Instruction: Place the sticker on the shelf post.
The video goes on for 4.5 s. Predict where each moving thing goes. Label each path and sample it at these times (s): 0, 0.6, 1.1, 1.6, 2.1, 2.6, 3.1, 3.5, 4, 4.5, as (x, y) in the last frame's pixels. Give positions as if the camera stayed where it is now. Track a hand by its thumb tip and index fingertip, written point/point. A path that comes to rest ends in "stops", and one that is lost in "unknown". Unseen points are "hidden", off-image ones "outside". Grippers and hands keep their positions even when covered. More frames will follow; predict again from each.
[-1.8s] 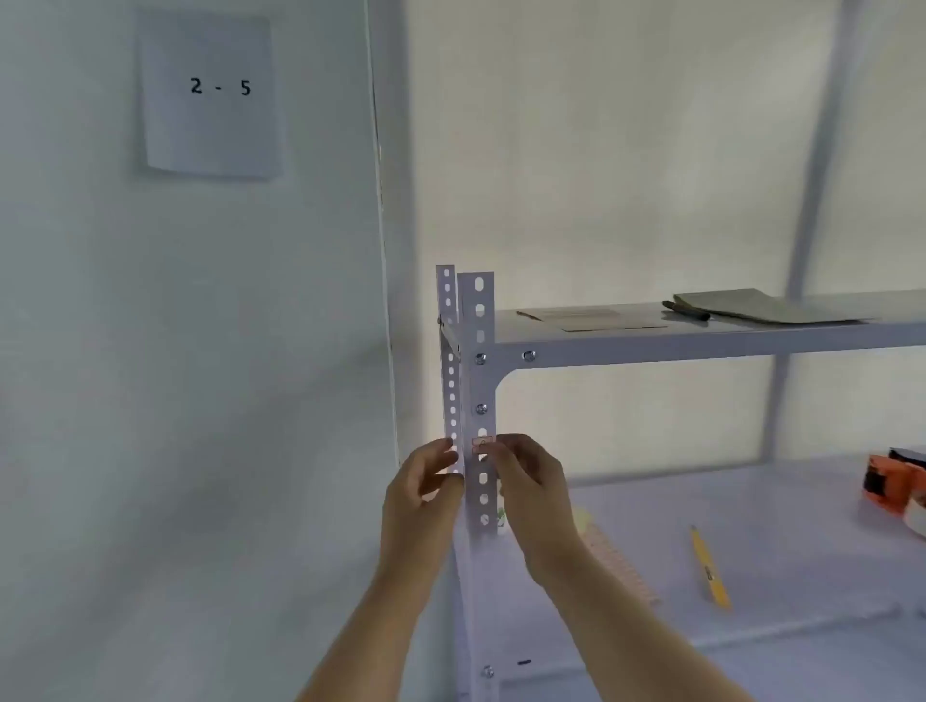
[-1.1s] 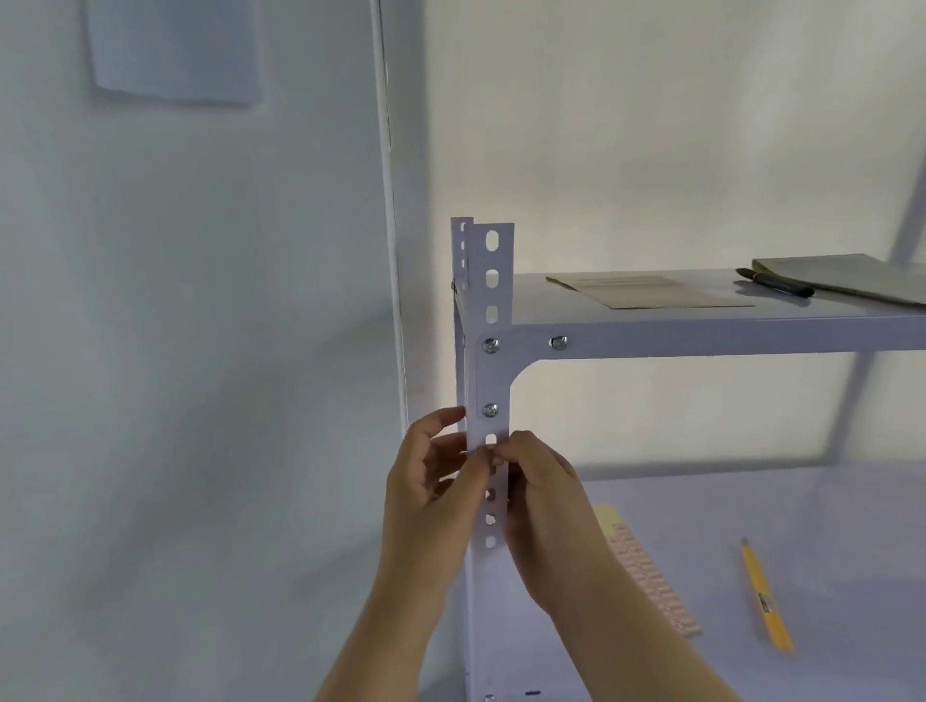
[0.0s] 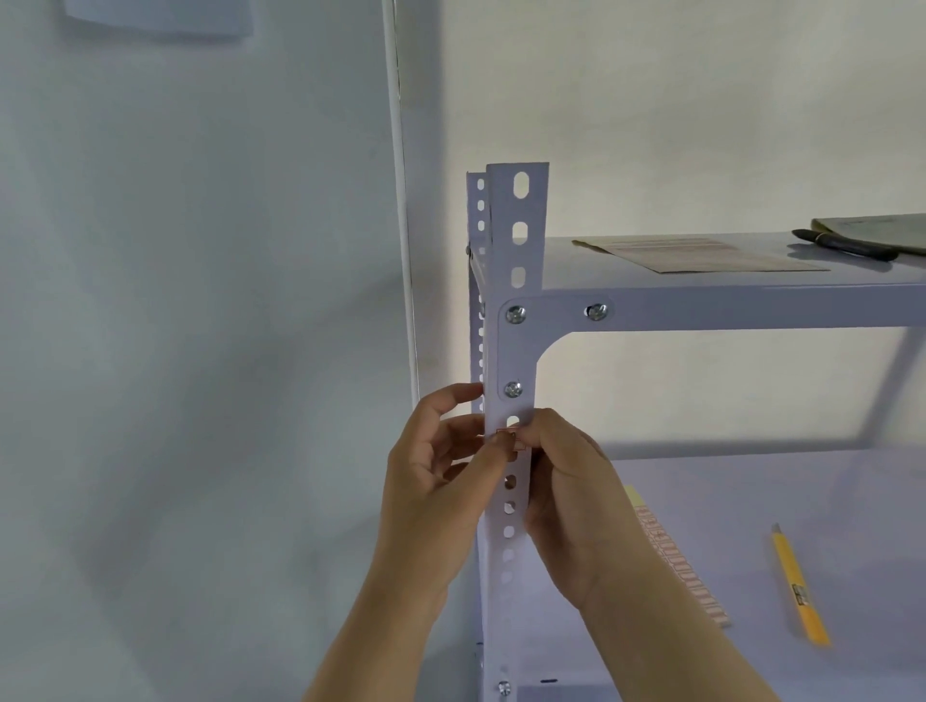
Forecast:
right hand: (514, 437)/(480, 434) (530, 435)/(531, 431) (524, 428)/(534, 437) (525, 433)/(533, 434) (520, 432)/(533, 437) (523, 434)/(528, 426) (527, 432)/(524, 425) (526, 423)/(529, 426) (527, 438)/(528, 421) (527, 442)/(530, 441)

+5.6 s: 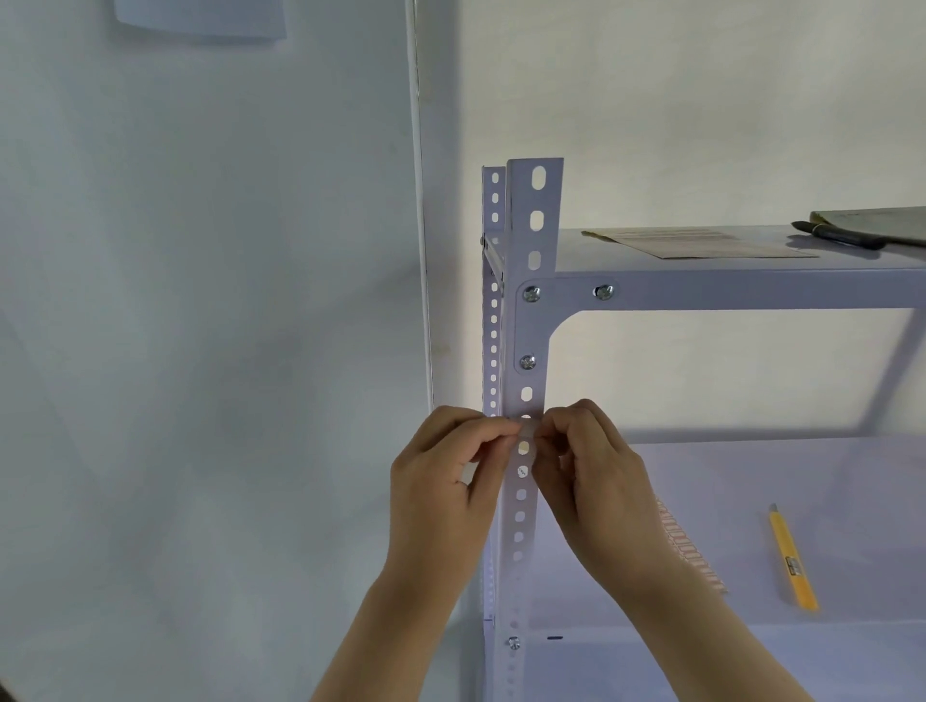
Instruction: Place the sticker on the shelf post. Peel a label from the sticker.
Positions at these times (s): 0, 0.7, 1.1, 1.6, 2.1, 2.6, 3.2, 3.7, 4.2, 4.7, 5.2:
small red-bordered label: (528, 428) (542, 448) (550, 439) (554, 437) (586, 441) (616, 448) (679, 433) (698, 433) (667, 424) hidden hidden
left hand: (493, 434)/(503, 424) (516, 444)/(527, 445) (531, 450)/(553, 427) (542, 446)/(560, 415) (568, 438)/(575, 427) (599, 447)/(608, 445) (664, 439)/(702, 423) (675, 441)/(730, 420) (649, 436)/(675, 433) (595, 417)/(606, 418) (528, 430)/(542, 443)
right hand: (539, 439)/(540, 441) (554, 445)/(578, 437) (568, 441)/(571, 440) (568, 450)/(553, 428) (603, 441)/(585, 435) (625, 445)/(625, 458) (687, 458)/(679, 437) (701, 442)/(703, 445) (676, 434)/(676, 435) (699, 443)/(703, 438) (706, 468)/(706, 465)

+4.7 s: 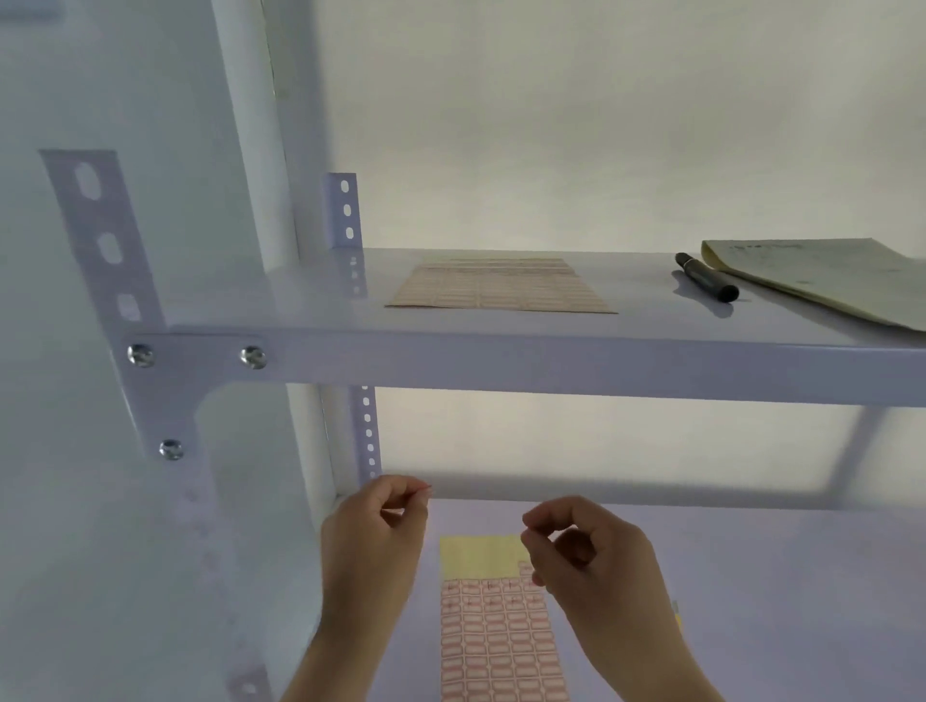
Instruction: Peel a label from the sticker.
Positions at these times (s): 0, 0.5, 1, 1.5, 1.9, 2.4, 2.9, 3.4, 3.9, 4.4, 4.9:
small red-bordered label: (527, 572) (527, 572) (527, 572) (527, 572) (519, 552) (549, 508) (539, 504) (534, 505) (535, 506) (556, 498) (587, 508)
yellow-backed label sheet: (495, 625) (495, 625) (495, 625) (495, 625) (499, 601) (529, 581) (534, 588) (515, 577) (506, 580) (527, 591) (536, 595)
left hand: (423, 489)/(434, 493) (379, 490)/(390, 508) (377, 484)/(393, 480) (489, 588)/(464, 535) (492, 602)/(449, 535) (498, 517)/(457, 446) (524, 503)/(520, 505) (522, 496)/(530, 496) (525, 510)/(535, 501) (503, 497)/(501, 498) (500, 534)/(497, 546)
right hand: (530, 541)/(524, 539) (562, 565)/(554, 564) (547, 560)/(537, 562) (531, 580)/(527, 558) (530, 569)/(535, 549) (564, 522)/(552, 510) (552, 513)/(538, 507) (519, 510)/(534, 501) (534, 507)/(530, 509) (558, 509)/(562, 535) (589, 512)/(580, 538)

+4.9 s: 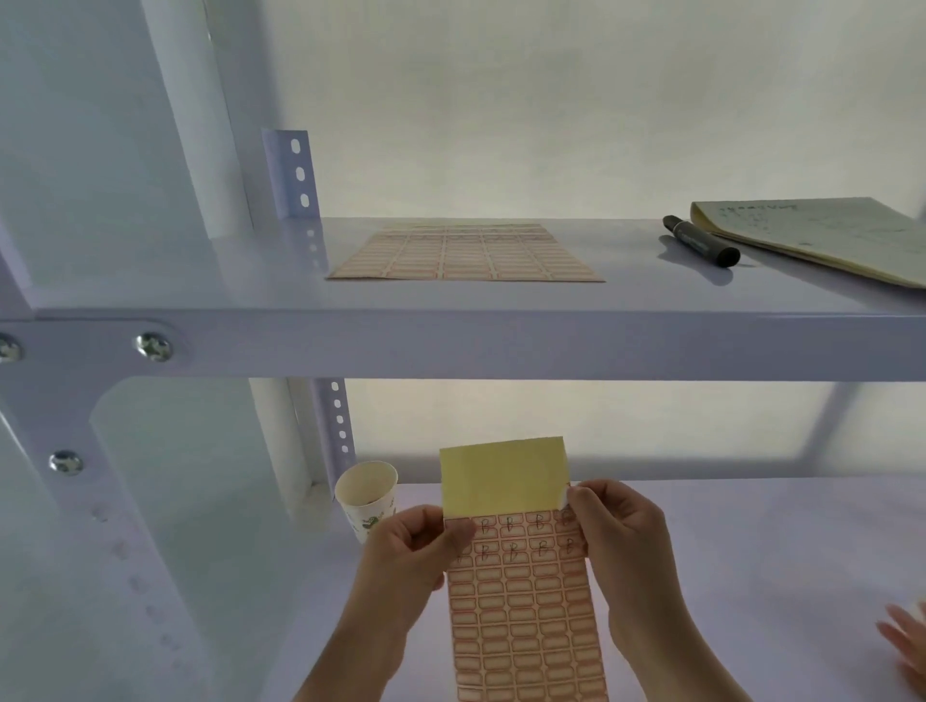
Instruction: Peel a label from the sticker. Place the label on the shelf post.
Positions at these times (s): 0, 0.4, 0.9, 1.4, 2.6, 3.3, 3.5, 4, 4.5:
small red-bordered label: (570, 491) (562, 520) (546, 534) (531, 513) (458, 566) (290, 626) (147, 605) (41, 559) (46, 548)
yellow-backed label sheet: (518, 579) (487, 590) (478, 640) stops
left hand: (478, 523)/(476, 535) (438, 540)/(450, 547) (466, 544)/(471, 535) (539, 521)/(536, 512) (442, 552)/(459, 558) (283, 619)/(278, 620) (151, 592)/(140, 606) (61, 539)/(23, 576) (72, 543)/(31, 546)
right hand: (572, 496)/(562, 524) (566, 525)/(560, 542) (549, 533)/(552, 554) (536, 513)/(529, 538) (473, 567)/(454, 574) (331, 615)/(287, 635) (192, 594)/(144, 616) (103, 547)/(41, 564) (102, 545)/(57, 557)

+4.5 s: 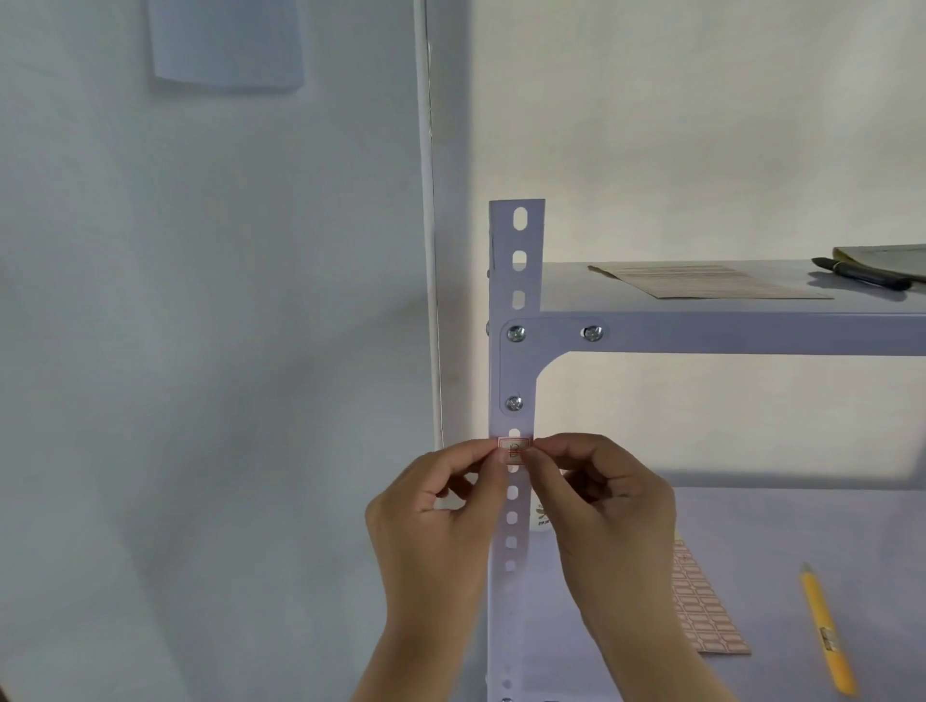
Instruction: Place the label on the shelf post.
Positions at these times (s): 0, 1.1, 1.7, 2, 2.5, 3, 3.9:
left hand: (499, 456)/(508, 448) (504, 442)/(502, 455) (495, 447)/(486, 434) stops
right hand: (529, 454)/(528, 453) (521, 448)/(522, 450) (529, 448)/(531, 434) (515, 458)/(532, 436) (527, 440)/(534, 443) (520, 449)/(533, 446) (529, 460)/(525, 446)

